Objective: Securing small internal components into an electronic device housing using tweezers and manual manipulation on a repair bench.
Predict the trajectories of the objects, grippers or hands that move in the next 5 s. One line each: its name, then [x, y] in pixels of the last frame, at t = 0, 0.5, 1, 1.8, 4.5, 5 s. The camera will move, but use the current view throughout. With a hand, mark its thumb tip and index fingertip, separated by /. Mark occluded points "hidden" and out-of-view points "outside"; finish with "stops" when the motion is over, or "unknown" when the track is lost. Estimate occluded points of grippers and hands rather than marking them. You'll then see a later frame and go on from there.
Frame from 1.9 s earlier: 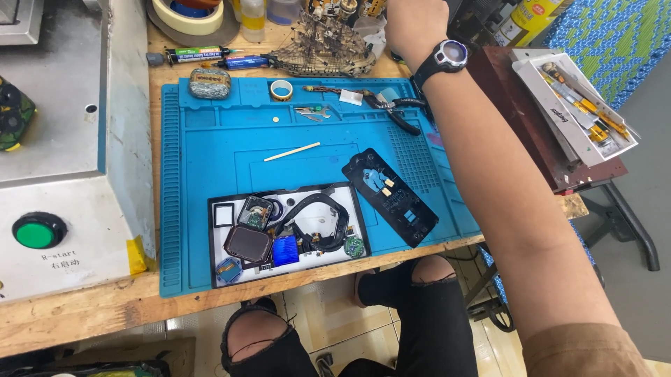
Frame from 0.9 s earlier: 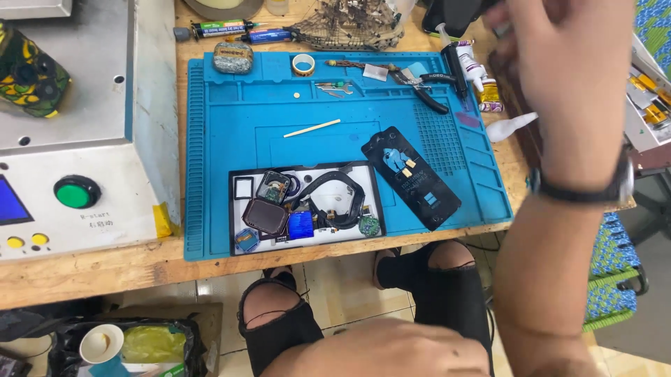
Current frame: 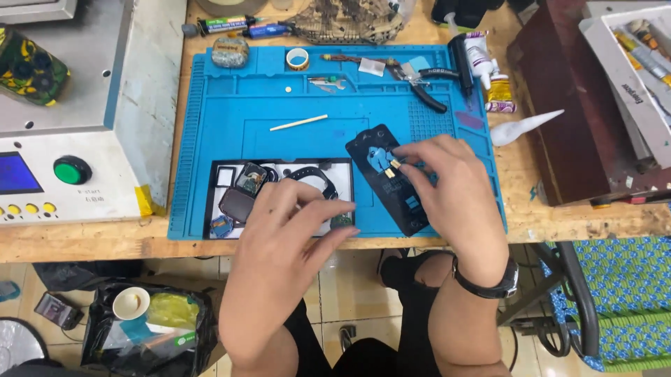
small cream-colored block: [389, 173] hidden hidden [400, 206] [397, 142] [407, 162]
left hand: [353, 228]/[350, 206] [341, 226]/[353, 218] [360, 205]/[366, 201] [400, 213]/[405, 194] [436, 357]/[447, 352] [437, 320]/[408, 313]
right hand: [402, 169]/[395, 154] [387, 175]/[389, 173] [391, 178]/[387, 166] [411, 210]/[411, 176] [400, 138]/[398, 140] [415, 164]/[411, 163]

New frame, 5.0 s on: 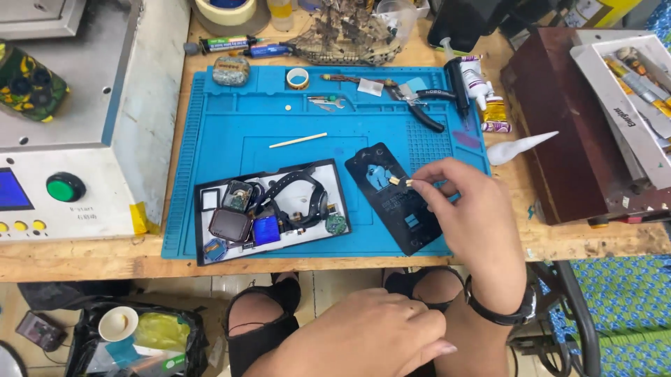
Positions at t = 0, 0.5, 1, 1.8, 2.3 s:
left hand: [444, 348]/[413, 340] [426, 252]/[427, 251] [421, 243]/[414, 246] [427, 261]/[407, 263] [457, 286]/[423, 263]
right hand: [418, 184]/[414, 183] [458, 171]/[448, 171] [421, 229]/[409, 228] [435, 274]/[428, 256] [455, 299]/[463, 287]

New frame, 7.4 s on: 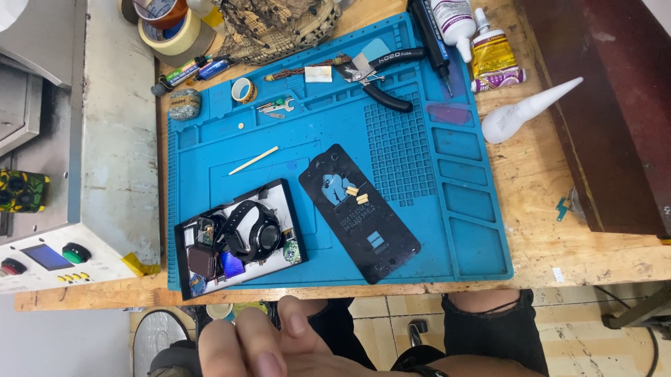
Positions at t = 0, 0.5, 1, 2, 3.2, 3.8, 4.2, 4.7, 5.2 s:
right hand: [331, 362]/[296, 335] outside/[299, 353] outside [313, 345]/[288, 336] [307, 324]/[299, 299] [338, 265]/[311, 259] [340, 285]/[322, 270] [342, 260]/[331, 253] [327, 257]/[309, 245]

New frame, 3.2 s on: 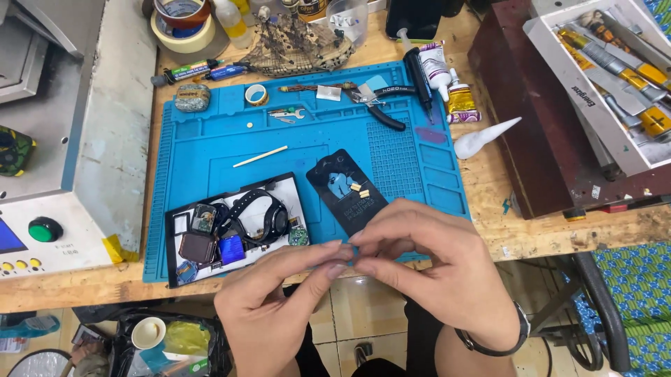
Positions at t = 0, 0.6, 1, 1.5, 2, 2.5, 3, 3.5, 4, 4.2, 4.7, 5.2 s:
left hand: [342, 264]/[339, 245] [360, 270]/[385, 231] [359, 273]/[403, 246] [366, 267]/[412, 245] [374, 270]/[412, 237] [375, 266]/[395, 227] [375, 265]/[393, 222] [371, 265]/[390, 217] [358, 253]/[362, 206] [358, 254]/[350, 239] [336, 255]/[324, 237] [331, 265]/[328, 253]
right hand: [358, 263]/[356, 239] [382, 218]/[359, 214] [389, 228]/[367, 222] [386, 213]/[377, 208] [378, 207]/[360, 201] [361, 206]/[343, 193] [361, 207]/[343, 188] [356, 209]/[340, 187] [362, 211]/[350, 195] [387, 200]/[391, 173] [365, 231]/[354, 216] [349, 252]/[336, 238]

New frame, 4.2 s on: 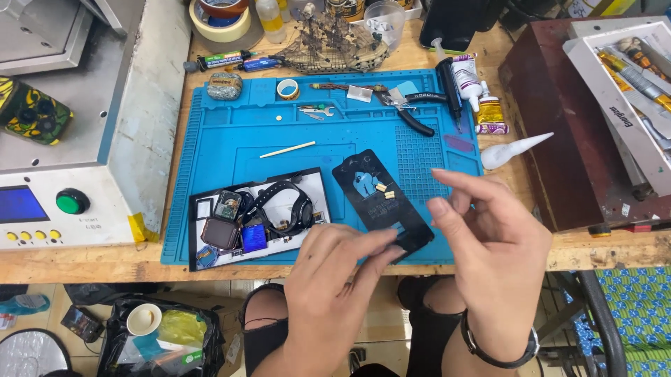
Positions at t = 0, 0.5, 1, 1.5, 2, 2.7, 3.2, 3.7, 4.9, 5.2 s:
left hand: [397, 250]/[393, 234] [380, 248]/[373, 229] [373, 258]/[375, 245] [380, 269]/[358, 259] [340, 255]/[351, 293] [379, 259]/[383, 274] [400, 342]/[441, 303] outside/[402, 349] outside/[390, 326] [335, 351]/[352, 285]
right hand: [430, 200]/[435, 174] [407, 227]/[397, 212] [392, 246]/[380, 231] [389, 261]/[376, 246] [414, 239]/[398, 247] [350, 374]/[351, 348] [471, 264]/[455, 240] [362, 84]/[387, 29] [362, 75]/[379, 28] [362, 68]/[386, 21]

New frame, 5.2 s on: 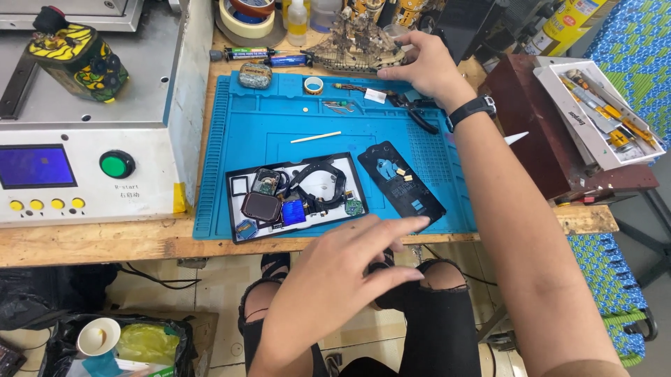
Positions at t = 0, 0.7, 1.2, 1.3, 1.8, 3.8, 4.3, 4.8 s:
wooden model sailing ship: [354, 50] [396, 144] [388, 148] [387, 149] [390, 142] [393, 142] [393, 140] [401, 146]
left hand: [416, 274]/[426, 222] [398, 208]/[395, 196] [388, 196]/[377, 214] [386, 195]/[372, 219] [369, 180]/[369, 185] [388, 179]/[373, 148] [395, 177]/[385, 174] [409, 184]/[411, 183]
right hand: [380, 73]/[398, 38] [446, 175]/[454, 136] [441, 177]/[449, 133] [441, 178]/[450, 130] [452, 193]/[467, 129] unknown

